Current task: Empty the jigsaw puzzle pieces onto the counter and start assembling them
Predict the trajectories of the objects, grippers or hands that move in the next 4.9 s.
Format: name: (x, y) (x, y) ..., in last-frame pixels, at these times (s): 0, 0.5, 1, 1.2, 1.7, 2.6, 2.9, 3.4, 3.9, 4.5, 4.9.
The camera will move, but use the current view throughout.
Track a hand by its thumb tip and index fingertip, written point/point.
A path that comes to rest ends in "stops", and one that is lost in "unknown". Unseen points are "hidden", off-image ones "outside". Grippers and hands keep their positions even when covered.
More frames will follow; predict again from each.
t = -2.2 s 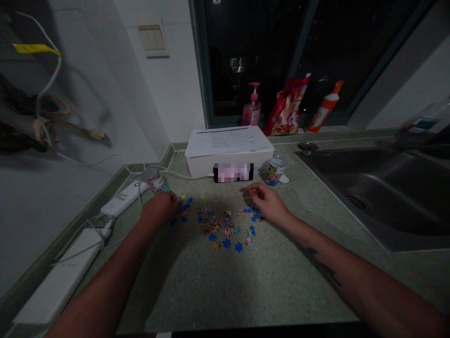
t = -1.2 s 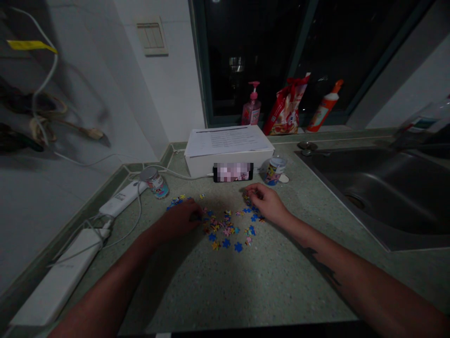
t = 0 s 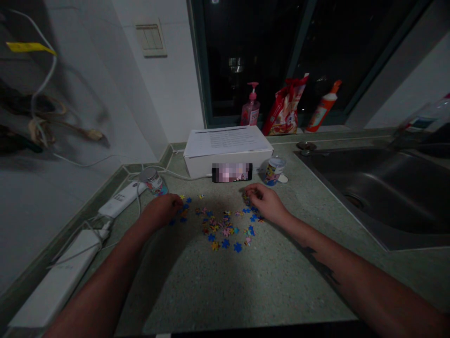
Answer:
left hand: (177, 206)/(181, 208) (195, 214)/(199, 213) (205, 223)/(208, 223) (206, 225)/(208, 224) (205, 227)/(206, 225) (180, 205)/(182, 207) (176, 203)/(177, 207) (175, 205)/(178, 208) (208, 231)/(211, 235) (210, 238)/(213, 243) (209, 236)/(211, 237)

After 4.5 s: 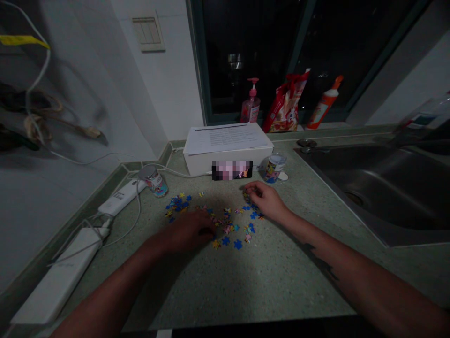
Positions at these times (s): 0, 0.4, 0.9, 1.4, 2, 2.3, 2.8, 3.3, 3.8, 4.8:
blue-backed puzzle piece: (238, 243) (238, 243) (238, 243) (238, 243) (234, 221) (228, 228) (183, 198) (176, 203) hidden hidden
pink puzzle piece: (248, 238) (248, 238) (248, 238) (248, 238) (248, 238) (248, 238) (247, 238) (247, 238) (249, 237) (229, 237)
left hand: (210, 235)/(213, 240) (209, 233)/(211, 235) (207, 220)/(207, 222) (218, 227)/(218, 230) (226, 232)/(225, 228) (225, 233)/(226, 234) (184, 197)/(182, 203) (180, 201)/(174, 210) (179, 195)/(174, 201) (228, 241)/(228, 240)
right hand: (250, 193)/(243, 189) (250, 193)/(243, 189) (242, 227)/(237, 229) (241, 247)/(236, 244) (238, 220)/(235, 216) (233, 232)/(230, 231) (248, 240)/(240, 236) (249, 243)/(244, 243) (253, 241)/(249, 243) (234, 238)/(229, 239)

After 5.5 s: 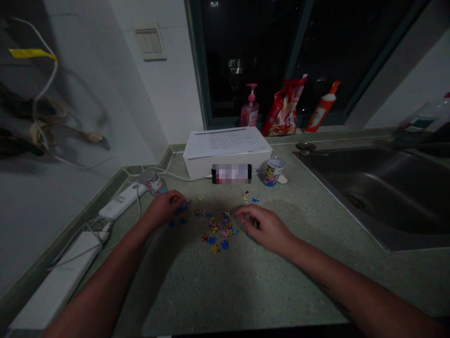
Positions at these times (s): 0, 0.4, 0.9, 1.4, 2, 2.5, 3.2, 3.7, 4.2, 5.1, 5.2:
left hand: (186, 199)/(184, 203) (176, 201)/(175, 207) (175, 202)/(171, 209) (185, 200)/(182, 205) (191, 203)/(189, 206) stops
right hand: (243, 220)/(236, 217) (248, 213)/(240, 210) (248, 213)/(240, 211) (251, 210)/(242, 207) (258, 207)/(253, 207) (267, 210)/(266, 216) (271, 217)/(262, 220) (270, 218)/(261, 222) (268, 217)/(259, 219) (258, 221)/(249, 220) (257, 222)/(247, 221)

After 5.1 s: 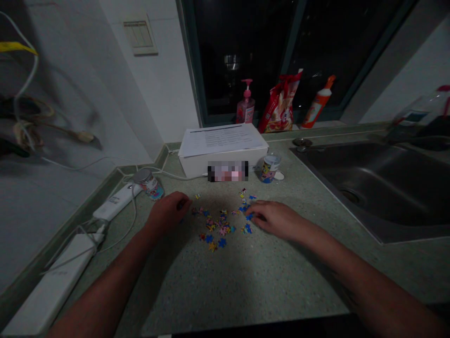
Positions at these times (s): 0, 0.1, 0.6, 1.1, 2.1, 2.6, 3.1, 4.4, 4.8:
red and blue puzzle piece: (250, 216) (250, 217) (251, 209) (250, 209) (225, 238) (188, 200) (176, 203) hidden hidden
left hand: (188, 202)/(187, 205) (187, 202)/(186, 205) (188, 203)/(187, 206) (193, 207)/(193, 210) (223, 242)/(224, 243) (185, 201)/(188, 202) (174, 201)/(175, 206) (190, 202)/(192, 203) (193, 204)/(195, 204)
right hand: (255, 218)/(246, 217) (254, 219)/(244, 218) (253, 211)/(251, 210) (253, 211)/(252, 211) (230, 242)/(225, 242) (250, 206)/(246, 205) (244, 203)/(248, 203) (250, 203)/(250, 202) (252, 204)/(250, 205)

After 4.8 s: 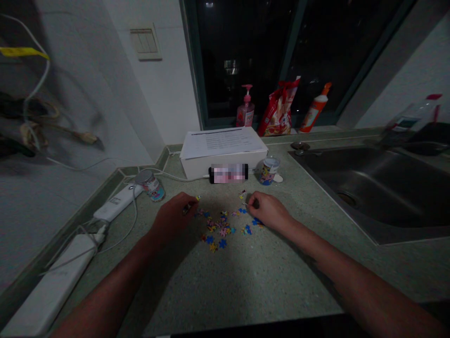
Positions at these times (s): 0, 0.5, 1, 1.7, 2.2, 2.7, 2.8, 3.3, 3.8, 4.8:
yellow patterned puzzle piece: (247, 205) (226, 222) (203, 211) (174, 205) hidden hidden hidden hidden hidden hidden
yellow patterned puzzle piece: (242, 196) (242, 196) (242, 196) (242, 196) (243, 199) (244, 200) (244, 200) (224, 231) (223, 226) (213, 219)
left hand: (193, 205)/(195, 206) (216, 227)/(218, 225) (200, 213)/(202, 215) (174, 203)/(172, 210) (193, 207)/(199, 197) (197, 209)/(204, 200) (198, 208)/(203, 200) (224, 235)/(222, 232) (222, 230)/(222, 232) (212, 220)/(214, 219)
right hand: (251, 206)/(250, 207) (232, 225)/(226, 223) (232, 218)/(229, 216) (243, 201)/(239, 194) (245, 201)/(242, 199) (248, 203)/(245, 204) (249, 204)/(246, 205) (225, 233)/(225, 231) (226, 230)/(226, 227) (229, 222)/(228, 219)

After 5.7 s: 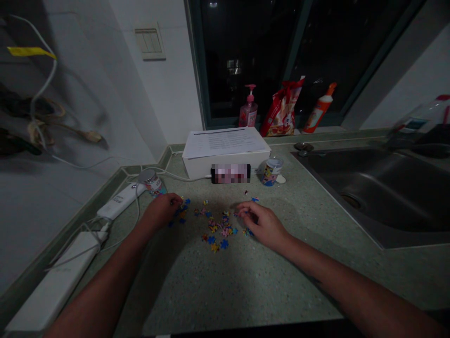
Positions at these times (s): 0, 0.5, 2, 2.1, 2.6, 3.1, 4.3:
left hand: (178, 202)/(182, 203) (179, 202)/(181, 204) (203, 237)/(205, 237) (203, 238)/(204, 237) (204, 240)/(206, 240) (208, 232)/(205, 235) (207, 227)/(213, 229)
right hand: (243, 214)/(235, 210) (243, 215)/(235, 211) (243, 214)/(236, 210) (243, 214)/(236, 210) (243, 215)/(236, 213) (244, 231)/(228, 232) (243, 229)/(223, 224)

